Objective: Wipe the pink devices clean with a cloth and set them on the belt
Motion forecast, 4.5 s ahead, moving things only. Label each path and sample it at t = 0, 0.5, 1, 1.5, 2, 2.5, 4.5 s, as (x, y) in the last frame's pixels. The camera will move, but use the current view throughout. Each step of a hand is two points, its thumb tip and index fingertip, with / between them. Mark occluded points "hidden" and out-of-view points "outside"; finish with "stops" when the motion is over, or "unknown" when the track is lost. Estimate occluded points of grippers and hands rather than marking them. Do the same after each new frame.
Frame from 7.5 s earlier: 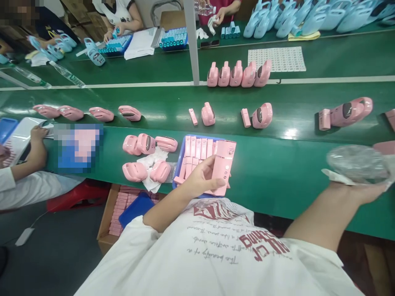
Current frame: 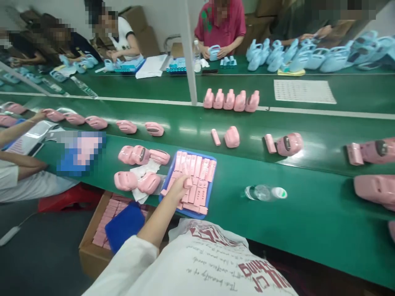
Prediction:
white wiping cloth: hidden (218, 162) (190, 140) (193, 144) (230, 167) (320, 199) (330, 183)
clear plastic bottle: (264, 193) (264, 193) (264, 193) (264, 193) (264, 193) (264, 193) (296, 206)
pink rectangular stick: hidden (183, 138) (183, 129) stops
pink device with handle: hidden (214, 142) (188, 130) (192, 130) stops
pink device with handle: (154, 129) (154, 129) (154, 130) (156, 132) (208, 175) (227, 195) (221, 221)
left hand: (191, 175)/(189, 175) (182, 131)/(182, 133) (169, 128)/(169, 121) (160, 130)/(157, 131) (208, 173)/(207, 171) (223, 202)/(221, 189) (232, 245)/(204, 216)

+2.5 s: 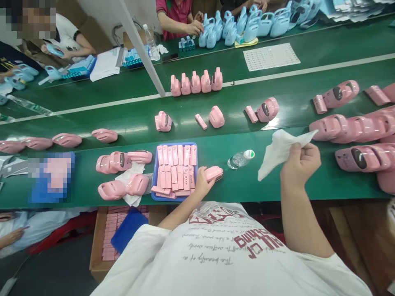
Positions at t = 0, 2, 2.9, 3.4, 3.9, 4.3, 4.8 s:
white wiping cloth: (279, 150) (287, 136) (261, 152) (181, 152) (172, 170) (188, 150) (141, 192)
clear plastic bottle: (240, 160) (269, 164) (249, 170) stops
pink device with handle: (213, 173) (199, 193) (154, 194) (157, 188) (151, 181) (159, 184) (159, 188)
left hand: (212, 180)/(208, 170) (214, 209)/(183, 194) (174, 205)/(136, 193) (175, 199)/(145, 182) (173, 194)/(141, 177) (174, 196)/(145, 180) unknown
right hand: (295, 144)/(293, 145) (291, 142)/(288, 139) (267, 159)/(266, 153) (189, 171)/(188, 162) (170, 200)/(162, 182) (192, 166)/(181, 155) (158, 204)/(137, 190)

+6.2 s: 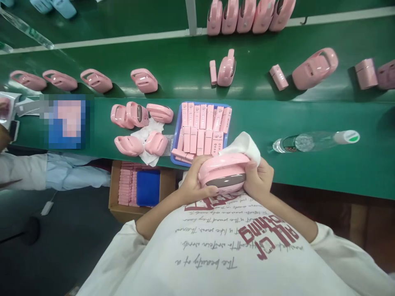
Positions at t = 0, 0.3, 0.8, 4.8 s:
white wiping cloth: (244, 146) (245, 165) (243, 175) hidden
pink device with handle: (226, 172) (224, 185) (228, 189) hidden
pink device with handle: (144, 80) (144, 80) (144, 80) (167, 83)
left hand: (221, 194)/(214, 159) (218, 191)/(213, 186) (223, 196)/(221, 188) (158, 83)/(160, 79)
right hand: (249, 162)/(237, 162) (250, 188)/(243, 187) (252, 195)/(246, 196) unknown

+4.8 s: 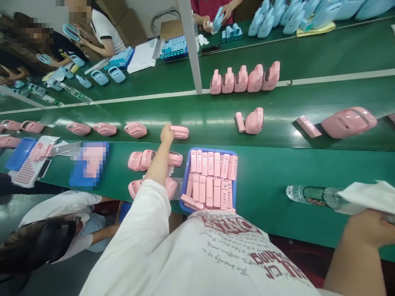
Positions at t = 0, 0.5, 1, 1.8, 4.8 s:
white wiping cloth: hidden hidden (393, 200) (225, 222) (244, 198)
clear plastic bottle: hidden hidden (331, 202) (326, 244) (326, 244)
pink device with handle: (179, 132) (188, 178) (207, 229) (222, 246) (221, 208)
left hand: (171, 131)/(173, 127) (186, 163)/(185, 159) (208, 214)/(204, 200) (222, 218)/(208, 211) unknown

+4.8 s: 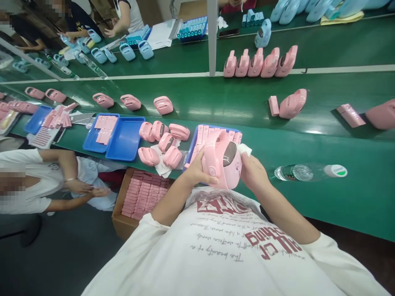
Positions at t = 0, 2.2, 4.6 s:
white wiping cloth: (244, 150) (283, 154) (359, 237)
pink device with handle: (222, 160) (244, 156) (265, 146)
right hand: (242, 152)/(228, 150) (264, 148)/(256, 145) (394, 238)/(381, 234)

